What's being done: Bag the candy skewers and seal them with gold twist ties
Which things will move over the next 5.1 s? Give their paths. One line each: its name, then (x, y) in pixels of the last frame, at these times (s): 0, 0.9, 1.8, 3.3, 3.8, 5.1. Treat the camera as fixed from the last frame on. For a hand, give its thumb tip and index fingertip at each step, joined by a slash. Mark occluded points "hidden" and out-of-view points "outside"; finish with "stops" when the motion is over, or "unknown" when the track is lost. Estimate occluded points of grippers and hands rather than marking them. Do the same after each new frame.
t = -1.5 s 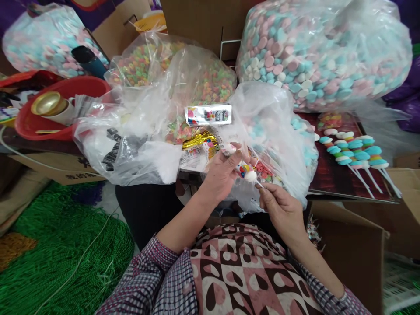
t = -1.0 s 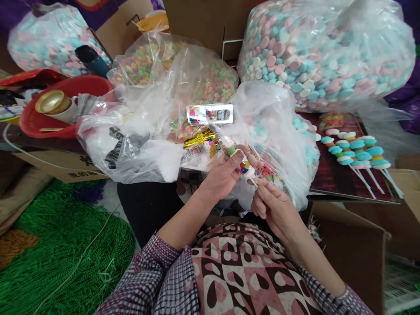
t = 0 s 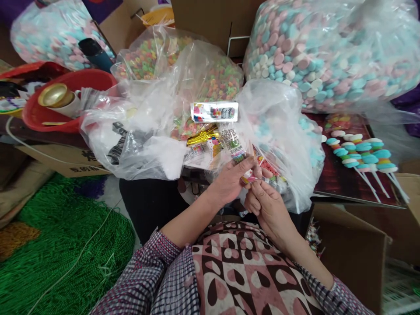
marshmallow candy skewer: (240, 162) (255, 146) (253, 149) (257, 148) (256, 151) (252, 142)
printed clear candy sleeve: (235, 149) (251, 139) (251, 145) (257, 146) (256, 147) (252, 139)
left hand: (257, 154)/(254, 168) (256, 168)/(249, 175) (250, 159)/(250, 166) (259, 176)/(267, 171) (262, 177)/(267, 173) (257, 170)/(261, 161)
right hand: (254, 180)/(249, 190) (266, 177)/(259, 177) (268, 175)/(262, 162) (257, 172)/(261, 161) (261, 168)/(265, 156) (252, 169)/(251, 173)

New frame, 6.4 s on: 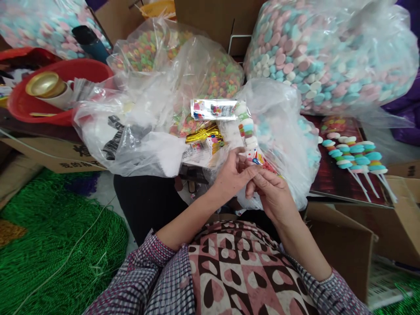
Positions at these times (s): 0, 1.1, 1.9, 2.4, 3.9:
marshmallow candy skewer: (249, 138) (244, 144) (236, 136) (237, 137) (234, 142)
printed clear candy sleeve: (248, 134) (244, 137) (235, 130) (236, 133) (233, 138)
left hand: (260, 165)/(247, 152) (245, 155)/(245, 154) (235, 151)/(230, 147) (240, 159)/(236, 160) (253, 153)/(251, 158)
right hand: (253, 173)/(247, 178) (244, 171)/(239, 178) (242, 173)/(235, 166) (243, 172)/(235, 168) (239, 176)/(235, 183)

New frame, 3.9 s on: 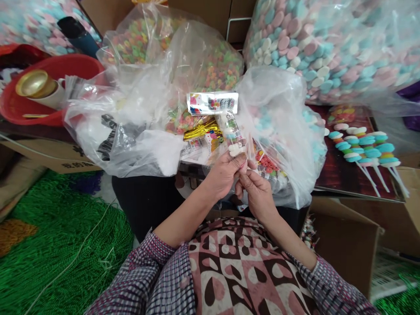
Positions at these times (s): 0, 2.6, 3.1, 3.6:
marshmallow candy skewer: (233, 138) (230, 140) (216, 142) (154, 121)
printed clear candy sleeve: (232, 134) (231, 135) (217, 137) (152, 116)
left hand: (253, 150)/(251, 154) (237, 152)/(233, 161) (226, 149)/(222, 159) (161, 128)/(174, 142)

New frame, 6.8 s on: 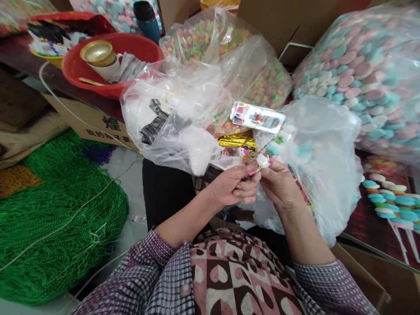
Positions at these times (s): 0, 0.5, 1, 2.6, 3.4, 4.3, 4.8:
marshmallow candy skewer: (269, 152) (254, 140) (260, 143) (269, 144) (244, 183) (311, 255) hidden
printed clear candy sleeve: (272, 148) (256, 135) (263, 138) (272, 140) (244, 186) (308, 254) hidden
gold twist tie: (257, 170) (255, 158) (254, 161) (254, 160) (256, 159) hidden hidden
left hand: (257, 163)/(255, 180) (252, 151)/(245, 167) (255, 156)/(248, 166) (255, 161)/(253, 166) unknown
right hand: (257, 166)/(255, 167) (258, 161)/(258, 161) (255, 164)/(253, 164) (260, 160)/(258, 163) (261, 159)/(258, 167) (323, 247)/(320, 256) unknown

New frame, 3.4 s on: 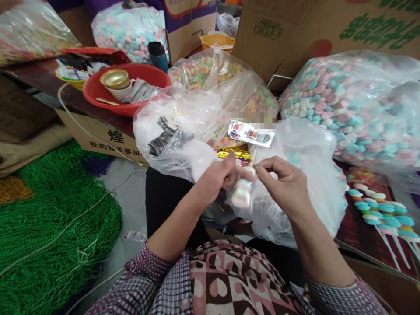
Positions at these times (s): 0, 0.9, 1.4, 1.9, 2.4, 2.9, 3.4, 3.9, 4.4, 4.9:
marshmallow candy skewer: (242, 190) (308, 260) hidden hidden hidden hidden hidden hidden hidden hidden
printed clear candy sleeve: (242, 192) (305, 259) hidden hidden hidden hidden hidden hidden hidden hidden
printed clear candy sleeve: hidden (247, 167) (247, 167) (253, 167) (274, 163) (291, 174) (298, 178) (369, 191) outside (404, 172)
marshmallow candy skewer: hidden hidden hidden hidden hidden hidden (397, 210) (397, 210) (394, 210) (378, 210)
right hand: (256, 169)/(254, 175) (317, 251)/(316, 261) unknown

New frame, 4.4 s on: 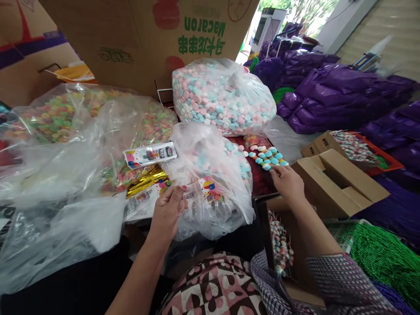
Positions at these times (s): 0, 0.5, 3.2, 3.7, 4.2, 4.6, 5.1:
printed clear candy sleeve: (195, 189) (152, 197) hidden outside outside (41, 241) (121, 204)
marshmallow candy skewer: (272, 158) (269, 162) (145, 219) (145, 216) (148, 203) (147, 194) (170, 185)
left hand: (183, 184)/(185, 192) (163, 184)/(171, 197) (121, 225)/(146, 179) (125, 208)/(162, 197) (142, 208)/(165, 200) (153, 196)/(174, 190) (179, 196)/(176, 210)

